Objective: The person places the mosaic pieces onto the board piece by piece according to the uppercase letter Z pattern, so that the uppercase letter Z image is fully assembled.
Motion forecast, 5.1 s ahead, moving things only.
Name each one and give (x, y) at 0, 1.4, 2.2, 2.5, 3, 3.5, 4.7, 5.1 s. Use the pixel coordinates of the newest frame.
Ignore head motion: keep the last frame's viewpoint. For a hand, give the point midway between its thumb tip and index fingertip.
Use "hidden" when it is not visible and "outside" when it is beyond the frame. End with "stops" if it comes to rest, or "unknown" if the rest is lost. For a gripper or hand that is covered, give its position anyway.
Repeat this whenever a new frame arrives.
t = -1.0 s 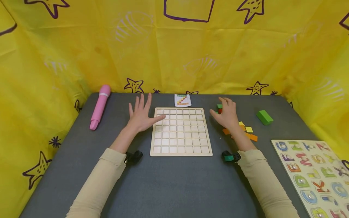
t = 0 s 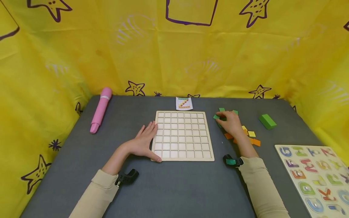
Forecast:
green square mosaic tile: (216, 117) (177, 114) (168, 115) stops
green square mosaic tile: (222, 110) (222, 110) (222, 110) (222, 110) (222, 110) (221, 109) (212, 111) (204, 108)
right hand: (216, 117) (177, 118) (167, 115) (168, 114) (187, 108) (217, 108) (212, 111) (204, 109)

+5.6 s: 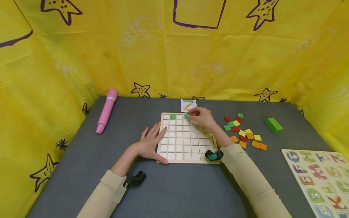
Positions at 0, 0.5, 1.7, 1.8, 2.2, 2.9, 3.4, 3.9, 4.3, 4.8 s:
green square mosaic tile: (188, 115) (180, 117) stops
green square mosaic tile: (227, 128) (227, 128) (227, 128) (227, 128) (227, 128) (223, 124) (219, 123) (204, 119) (190, 117) (187, 116)
right hand: (186, 116) (179, 117) (196, 118) (202, 119) (223, 125) (222, 125) (218, 123) (203, 119) (190, 119) (186, 118)

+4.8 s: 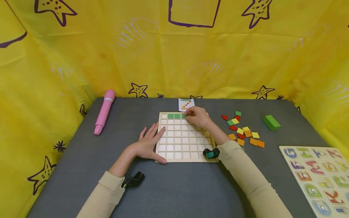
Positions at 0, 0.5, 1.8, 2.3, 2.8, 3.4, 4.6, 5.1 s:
green square mosaic tile: (230, 122) (230, 122) (229, 123) (221, 122) (218, 121) (199, 115) (190, 116) (190, 116)
right hand: (184, 117) (184, 115) (226, 120) (222, 122) (219, 121) (198, 117) (194, 113) (211, 109)

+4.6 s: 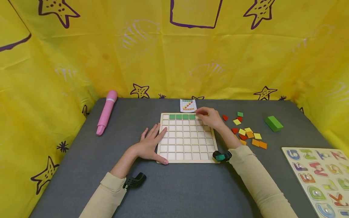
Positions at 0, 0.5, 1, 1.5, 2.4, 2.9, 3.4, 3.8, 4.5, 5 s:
green square mosaic tile: (240, 114) (240, 114) (238, 113) (234, 113) (226, 111) (209, 111) (199, 116) stops
right hand: (195, 114) (213, 110) (233, 111) (233, 111) (228, 110) (208, 111) (199, 117) (199, 116) (215, 114) (223, 118)

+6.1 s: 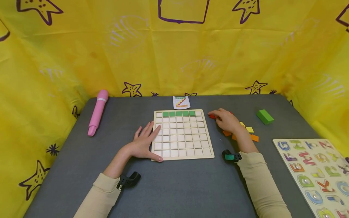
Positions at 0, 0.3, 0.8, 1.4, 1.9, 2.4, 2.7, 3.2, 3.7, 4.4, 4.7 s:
red quarter-circle mosaic tile: (212, 116) (210, 117) (210, 117) (195, 117) (193, 118) stops
yellow square mosaic tile: (230, 119) (230, 119) (230, 119) (230, 119) (230, 119) (230, 119) (230, 119) (230, 119) (225, 119) (220, 118) (216, 119)
right hand: (211, 116) (212, 117) (209, 117) (195, 119) (191, 118) (192, 118) (193, 117) (198, 116) (223, 115) (217, 118) (214, 119)

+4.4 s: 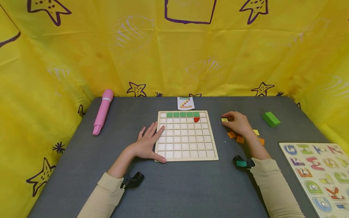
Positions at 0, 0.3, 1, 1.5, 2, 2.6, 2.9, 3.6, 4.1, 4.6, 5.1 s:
yellow square mosaic tile: (225, 120) (220, 120) (216, 120) (207, 118) (194, 119) (190, 120) stops
red quarter-circle mosaic tile: (233, 127) (233, 127) (233, 127) (233, 127) (233, 127) (233, 127) (233, 127) (232, 127) (232, 127) (226, 126) (216, 123)
right hand: (222, 120) (218, 120) (215, 121) (206, 119) (194, 121) (191, 120) (193, 119) (221, 121) (229, 126) (225, 126) (217, 124)

